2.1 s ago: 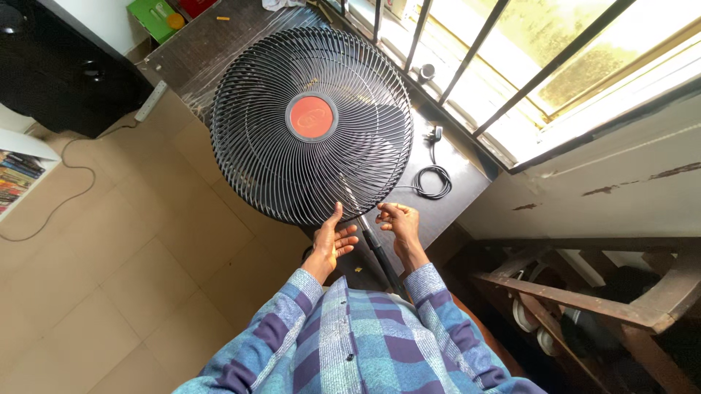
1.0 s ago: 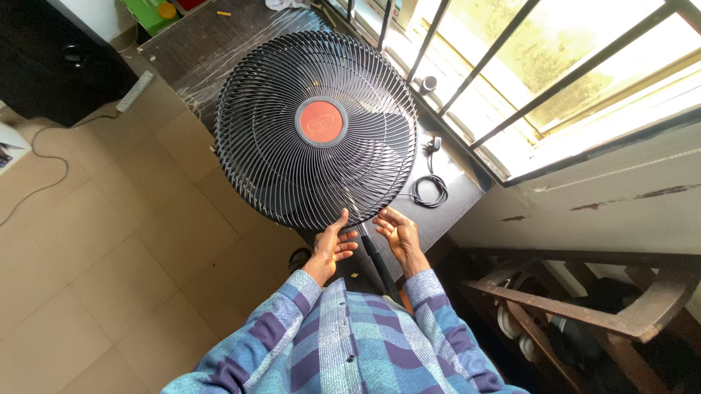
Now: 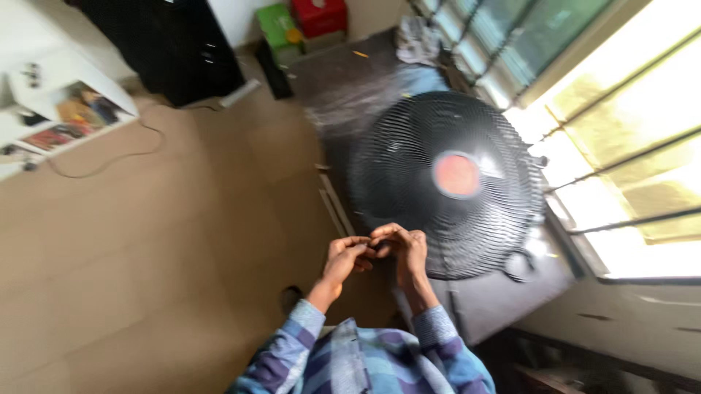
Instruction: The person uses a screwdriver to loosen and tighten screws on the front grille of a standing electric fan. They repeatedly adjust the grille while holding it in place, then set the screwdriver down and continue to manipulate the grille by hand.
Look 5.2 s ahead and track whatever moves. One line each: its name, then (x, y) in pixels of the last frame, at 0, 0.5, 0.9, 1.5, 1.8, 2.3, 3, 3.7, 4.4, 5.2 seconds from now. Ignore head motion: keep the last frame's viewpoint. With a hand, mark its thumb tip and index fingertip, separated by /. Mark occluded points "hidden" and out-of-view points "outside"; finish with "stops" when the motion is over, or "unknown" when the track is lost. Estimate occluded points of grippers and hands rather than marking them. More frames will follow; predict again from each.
small blue and clear screwdriver: hidden hidden hidden (392, 93) (392, 93) (392, 93) (378, 80) (334, 7) (292, 93) (321, 254)
black-handled screwdriver: hidden (389, 142) (389, 142) (389, 142) (395, 129) (378, 105) (362, 88) stops
left hand: (362, 242)/(371, 241) (244, 165)/(251, 183) (244, 87)/(259, 96) outside/(323, 5) outside outside outside (330, 8)/(340, 10) (291, 90)/(299, 93) (316, 249)/(327, 259)
right hand: (393, 225)/(376, 236) (281, 136)/(266, 160) (286, 72)/(273, 80) (357, 37)/(356, 46) (375, 89)/(377, 98) (355, 80)/(358, 84) (361, 83)/(365, 87) (323, 14)/(329, 12) (289, 97)/(296, 95) (315, 268)/(327, 266)

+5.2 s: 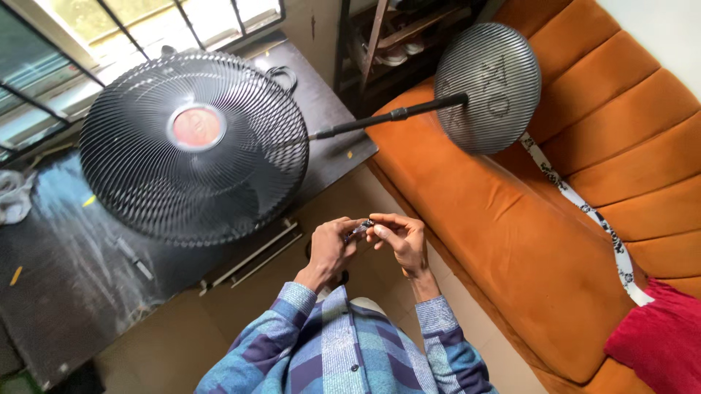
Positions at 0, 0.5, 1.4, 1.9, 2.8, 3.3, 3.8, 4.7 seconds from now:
black standing fan with red hub: (198, 132) (198, 132) (198, 132) (198, 132) (198, 132) (198, 132) (198, 132) (222, 117)
small blue and clear screwdriver: (361, 228) (379, 133) (349, 50) (343, 58) (330, 60) (306, 32) (302, 40) (298, 51)
left hand: (358, 235)/(364, 221) (379, 140)/(378, 133) (351, 50)/(355, 59) (348, 62)/(345, 69) (330, 70)/(331, 67) (309, 85)/(315, 88) stops
right hand: (378, 226)/(371, 218) (391, 129)/(392, 125) (351, 36)/(346, 38) (346, 47)/(340, 47) (330, 36)/(326, 32) (306, 28)/(304, 27) (303, 37)/(300, 36) (299, 52)/(297, 47)

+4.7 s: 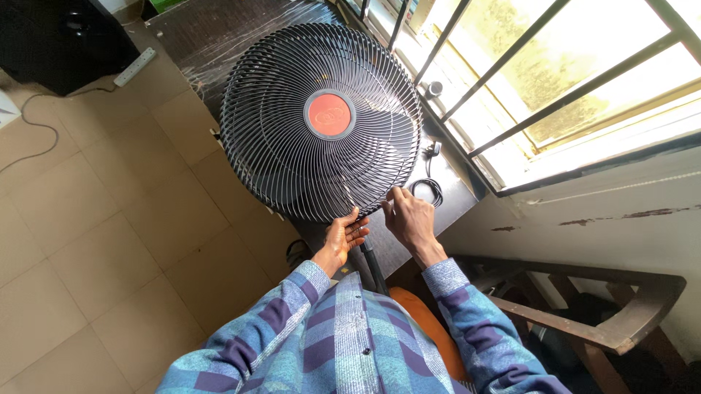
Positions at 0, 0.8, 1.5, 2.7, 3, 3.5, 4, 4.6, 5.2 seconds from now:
right hand: (383, 202)/(392, 199) (383, 198)/(388, 194) (385, 199)/(389, 192) (392, 209)/(385, 188) (388, 206)/(385, 194) (386, 203)/(390, 190) (383, 204)/(383, 191) (391, 209)/(383, 186) (388, 205)/(386, 201)

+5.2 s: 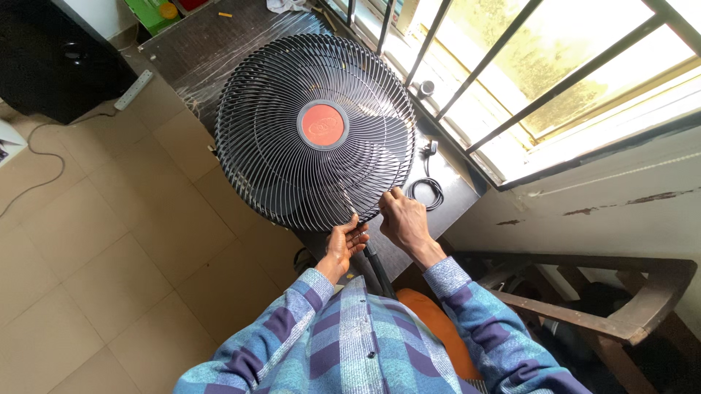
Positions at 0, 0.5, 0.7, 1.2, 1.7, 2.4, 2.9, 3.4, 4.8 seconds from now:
black standing fan with red hub: (321, 129) (320, 130) (320, 129) (320, 128) (319, 127) (319, 128) (315, 131) (338, 122) (338, 122)
small blue and clear screwdriver: (380, 209) (379, 209) (379, 210) (380, 209) (381, 209) (397, 210) (405, 239) (407, 246) (265, 235)
left hand: (356, 216)/(361, 225) (355, 216)/(360, 225) (355, 216)/(360, 224) (356, 215)/(360, 225) (355, 215)/(360, 224) (354, 217)/(359, 224) (349, 221)/(353, 229) (344, 252)/(347, 258) (130, 215)/(134, 219)
right hand: (391, 212)/(388, 208) (377, 205)/(389, 207) (376, 206)/(387, 203) (390, 215)/(378, 198) (382, 213)/(386, 198) (397, 203)/(405, 206) (409, 252)/(411, 244) (410, 251)/(415, 246) (81, 176)/(82, 174)

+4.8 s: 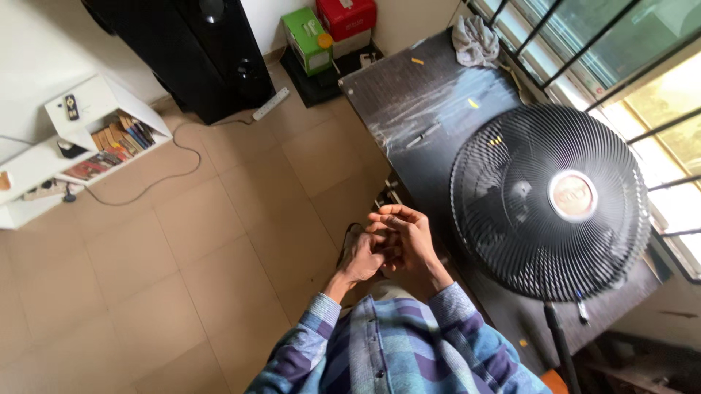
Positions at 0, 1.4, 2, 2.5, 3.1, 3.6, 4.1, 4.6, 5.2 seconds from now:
left hand: (396, 250)/(399, 255) (407, 41)/(409, 46) (406, 28)/(408, 33) (417, 40)/(420, 44) (422, 90)/(420, 95) (414, 161)/(413, 167) (418, 161)/(421, 166) (443, 111)/(443, 116) (438, 105)/(434, 105)
right hand: (386, 214)/(383, 211) (421, 107)/(426, 113) (443, 100)/(446, 105) (448, 87)/(442, 88) (421, 101)/(414, 97) (415, 171)/(409, 164) (419, 169)/(417, 164) (456, 103)/(453, 102) (467, 67)/(464, 69)

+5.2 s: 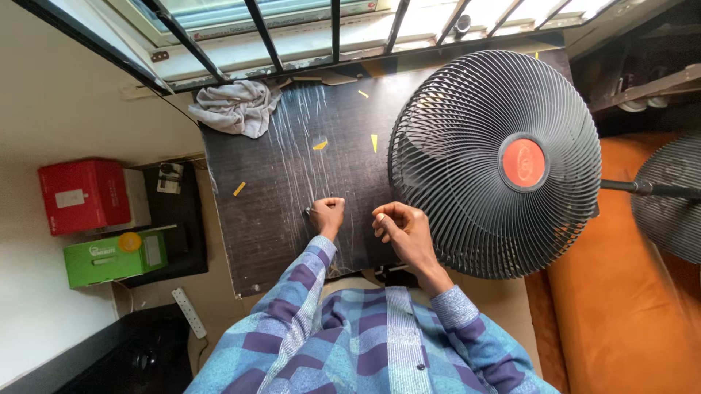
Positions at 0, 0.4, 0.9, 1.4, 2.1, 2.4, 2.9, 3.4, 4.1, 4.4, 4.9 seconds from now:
black standing fan with red hub: (518, 164) (518, 164) (518, 164) (518, 164) (536, 163) (524, 156) (536, 134) (558, 138) (548, 184) (521, 195) (564, 213)
left hand: (343, 199)/(339, 202) (334, 190)/(329, 191) (375, 192)/(383, 196) (456, 216)/(459, 230) (466, 199)/(414, 186) (448, 195)/(400, 201) (455, 163)/(404, 171) (483, 211)/(454, 196) (449, 235)/(429, 226) (442, 242)/(425, 252) (514, 220)/(518, 229)
right hand: (379, 215)/(374, 215) (382, 216)/(376, 216) (418, 212)/(417, 205) (473, 225)/(469, 221) (587, 231)/(582, 233) (594, 221)/(589, 224) (595, 200)/(587, 202) (597, 206)/(592, 207) (575, 224)/(567, 224) (561, 231)/(555, 231) (542, 239)/(540, 236)

